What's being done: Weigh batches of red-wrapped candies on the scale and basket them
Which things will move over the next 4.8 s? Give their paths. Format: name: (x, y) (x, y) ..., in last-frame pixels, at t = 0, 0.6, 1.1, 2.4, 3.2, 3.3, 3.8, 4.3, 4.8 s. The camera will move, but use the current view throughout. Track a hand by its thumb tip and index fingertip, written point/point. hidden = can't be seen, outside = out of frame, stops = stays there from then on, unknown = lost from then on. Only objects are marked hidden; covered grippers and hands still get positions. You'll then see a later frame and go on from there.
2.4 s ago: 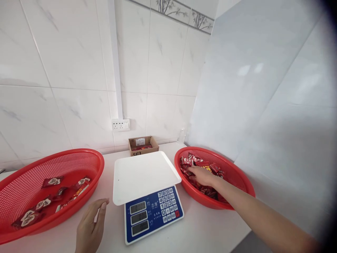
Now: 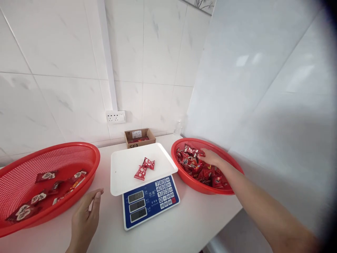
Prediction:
large square red packet: hidden (186, 147) (152, 152) (144, 158) stops
right hand: (198, 156)/(196, 151) (191, 142)/(189, 139) (150, 162)/(150, 154) (201, 176)/(193, 169) unknown

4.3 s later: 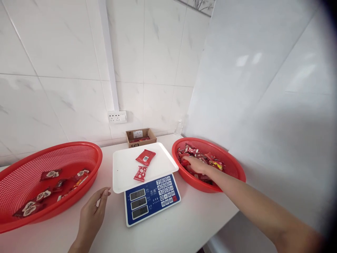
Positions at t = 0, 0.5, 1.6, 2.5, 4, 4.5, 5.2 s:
bunch of red and orange candies: hidden (162, 157) (145, 165) (153, 159) (149, 168) stops
dark red candy with white label: hidden hidden hidden hidden hidden (187, 150) (147, 160)

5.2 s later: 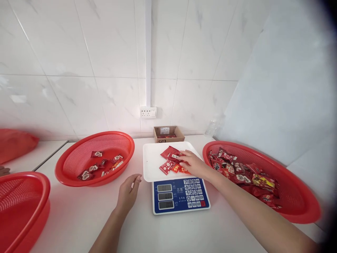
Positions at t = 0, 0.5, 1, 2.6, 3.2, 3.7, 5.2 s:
right hand: (181, 162)/(176, 160) (169, 176)/(166, 163) (181, 163)/(180, 155) unknown

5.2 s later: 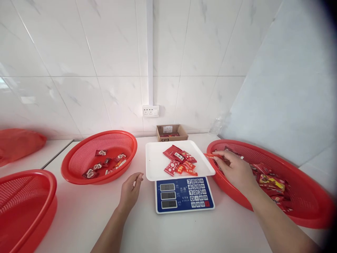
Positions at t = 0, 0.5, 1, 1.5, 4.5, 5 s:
thin orange-red candy: (214, 155) (237, 167) (235, 175) (229, 173) hidden hidden
left hand: (141, 176)/(143, 176) (142, 176)/(144, 176) (142, 176)/(144, 177) (142, 176)/(144, 177) (170, 168)/(164, 153) (195, 174)/(191, 156)
right hand: (216, 157)/(212, 155) (238, 169)/(236, 166) (238, 177)/(235, 173) (235, 175)/(234, 174) unknown

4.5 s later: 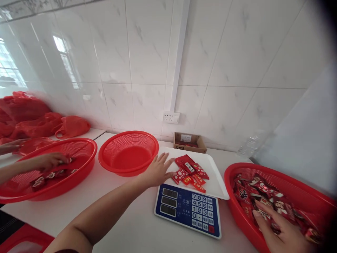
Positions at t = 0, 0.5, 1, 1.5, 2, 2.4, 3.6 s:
large square red packet: (183, 162) (183, 159) (175, 160) (148, 157) (123, 155) stops
bunch of red and orange candies: (196, 179) (196, 179) (196, 179) (196, 179) (196, 179) (207, 176) (138, 153)
left hand: (176, 174)/(174, 159) (202, 189)/(204, 170) (203, 174)/(194, 169) (165, 139)/(160, 144) (183, 165)/(183, 154) (218, 193)/(214, 180) (140, 153)/(143, 152)

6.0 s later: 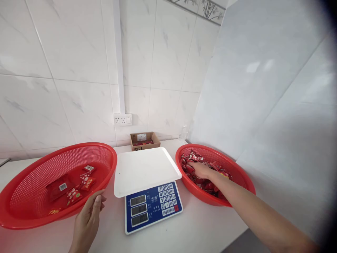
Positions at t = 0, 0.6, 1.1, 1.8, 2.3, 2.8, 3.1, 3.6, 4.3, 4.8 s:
small red candy packet: hidden (154, 162) (154, 162) (154, 162) (154, 162) (154, 162) (154, 162) (154, 162) (150, 164) (145, 164)
dark red candy with white emblem: hidden hidden hidden (190, 163) (161, 167) (151, 179) stops
dark red printed candy: hidden hidden hidden (196, 161) (169, 156) (164, 161) (164, 165) (168, 172) (158, 171) (151, 171)
right hand: (191, 172)/(187, 166) (179, 151)/(179, 143) unknown

